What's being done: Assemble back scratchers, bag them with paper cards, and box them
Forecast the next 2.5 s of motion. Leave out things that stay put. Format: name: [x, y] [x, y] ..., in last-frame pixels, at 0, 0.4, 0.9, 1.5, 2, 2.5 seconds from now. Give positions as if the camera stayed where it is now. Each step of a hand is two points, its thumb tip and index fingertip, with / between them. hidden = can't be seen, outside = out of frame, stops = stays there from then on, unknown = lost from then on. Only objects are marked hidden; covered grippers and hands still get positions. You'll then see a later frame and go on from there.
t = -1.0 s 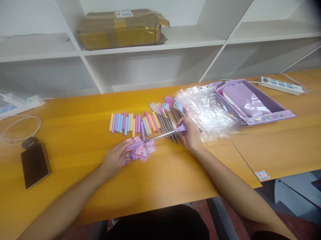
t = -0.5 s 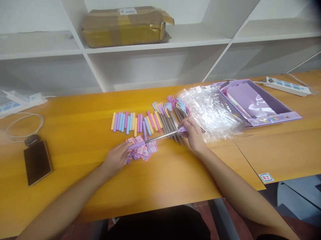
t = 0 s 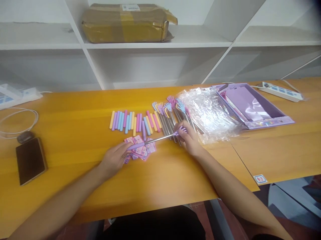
purple telescopic back scratcher: [157, 139] [156, 141] [154, 145] [154, 149] [147, 132] [147, 92]
left hand: [127, 151]/[133, 145] [128, 151]/[134, 146] [130, 154]/[136, 150] [129, 156]/[137, 151] [120, 140]/[126, 134] [82, 102]/[99, 98]

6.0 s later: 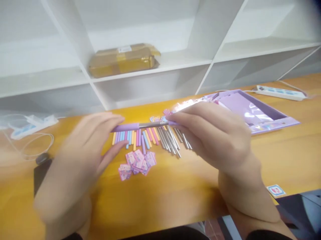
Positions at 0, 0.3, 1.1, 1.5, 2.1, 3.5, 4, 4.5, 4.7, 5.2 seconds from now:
purple telescopic back scratcher: [146, 125] [144, 132] [155, 93] [154, 88] [158, 86] [157, 89] [166, 86] [164, 90] [149, 112] [144, 123]
right hand: [179, 126]/[167, 122] [176, 131]/[163, 127] [257, 75]/[247, 81] [249, 76]/[241, 79] [260, 76]/[250, 76] [253, 84]/[253, 79] [266, 83]/[267, 76] [240, 87]/[241, 81] [178, 107]/[175, 104] [161, 126]/[163, 125]

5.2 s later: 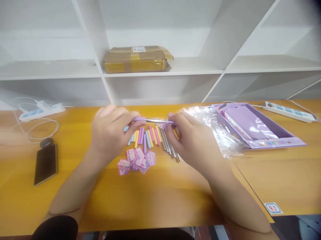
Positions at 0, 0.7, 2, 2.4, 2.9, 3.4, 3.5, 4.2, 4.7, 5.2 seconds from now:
purple telescopic back scratcher: [152, 121] [154, 119] [152, 126] [154, 130] [153, 104] [162, 101] [162, 101] [161, 100] [167, 100] [164, 99]
left hand: [145, 121]/[139, 121] [146, 121]/[142, 120] [148, 128]/[146, 129] [149, 131]/[151, 130] [96, 101]/[97, 101] [95, 99]/[94, 98] [94, 99]/[91, 97] [92, 94]/[88, 95] [97, 95]/[91, 95] [93, 94]/[90, 95]
right hand: [168, 126]/[169, 125] [170, 122]/[171, 128] [167, 126]/[166, 131] [167, 127]/[163, 130] [215, 108]/[209, 105] [230, 104]/[229, 102] [229, 104]/[228, 102] [231, 99]/[228, 100] [239, 98]/[236, 99] [235, 98]/[232, 99]

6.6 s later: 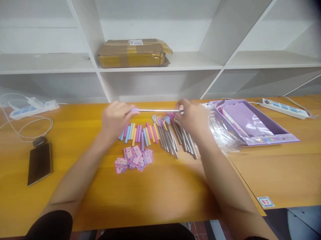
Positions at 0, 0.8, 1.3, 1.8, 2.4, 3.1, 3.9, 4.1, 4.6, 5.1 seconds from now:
purple telescopic back scratcher: [156, 111] [151, 121] [150, 121] [149, 121] [150, 122] [147, 122] [170, 105] [173, 108] [174, 104] [175, 104]
left hand: [137, 110]/[134, 112] [148, 120]/[143, 124] [147, 120]/[142, 123] [145, 123]/[137, 123] [147, 125]/[139, 125] [146, 125]/[135, 126] [105, 108]/[102, 111] [111, 109]/[107, 113] [108, 106]/[106, 109] [108, 105]/[106, 108]
right hand: [180, 108]/[179, 109] [162, 121]/[161, 123] [159, 121]/[159, 121] [160, 121]/[160, 120] [160, 122]/[160, 121] [160, 122]/[160, 121] [230, 103]/[223, 102] [232, 106]/[226, 104] [237, 104]/[232, 99] [237, 102]/[233, 99]

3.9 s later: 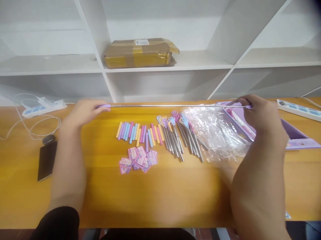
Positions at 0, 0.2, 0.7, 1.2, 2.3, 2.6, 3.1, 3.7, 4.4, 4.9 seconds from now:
purple telescopic back scratcher: [176, 106] [178, 108] [179, 105] [181, 105] [176, 104] [177, 103] [184, 103] [187, 103] [168, 119] [153, 116]
left hand: [109, 108]/[107, 111] [116, 109]/[111, 113] [113, 106]/[111, 109] [113, 106]/[111, 109] [109, 104]/[106, 106] [107, 103]/[106, 103] [109, 104]/[108, 103] [106, 104]/[104, 104] [155, 126]/[147, 127] [148, 122]/[142, 126]
right hand: [240, 104]/[232, 102] [242, 107]/[235, 105] [247, 105]/[242, 100] [247, 102]/[243, 100] [241, 100]/[237, 102] [244, 100]/[241, 100] [254, 96]/[252, 97] [263, 96]/[261, 96] [186, 105]/[181, 104] [197, 110]/[198, 99]

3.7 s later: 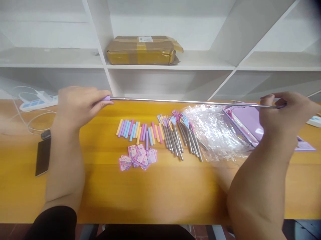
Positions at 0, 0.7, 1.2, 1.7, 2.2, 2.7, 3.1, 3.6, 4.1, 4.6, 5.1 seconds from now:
purple telescopic back scratcher: [191, 102] [171, 117] [156, 114] [155, 116] [155, 118] [152, 96] [163, 115] [164, 107] [184, 103] [154, 128] [153, 127]
clear plastic bag: hidden hidden hidden hidden [237, 126] [211, 119] [176, 110] [165, 109] [136, 105] [102, 91] [123, 101]
left hand: [109, 100]/[107, 100] [158, 123]/[150, 125] [151, 119]/[144, 124] [149, 120]/[141, 124] [151, 122]/[143, 127] [151, 112]/[155, 115] [164, 130]/[166, 132] [165, 130]/[163, 136] [149, 107]/[144, 115] [112, 81]/[108, 96] [131, 91]/[129, 108]
right hand: [266, 98]/[263, 99] [190, 104]/[184, 103] [200, 109]/[201, 98] unknown

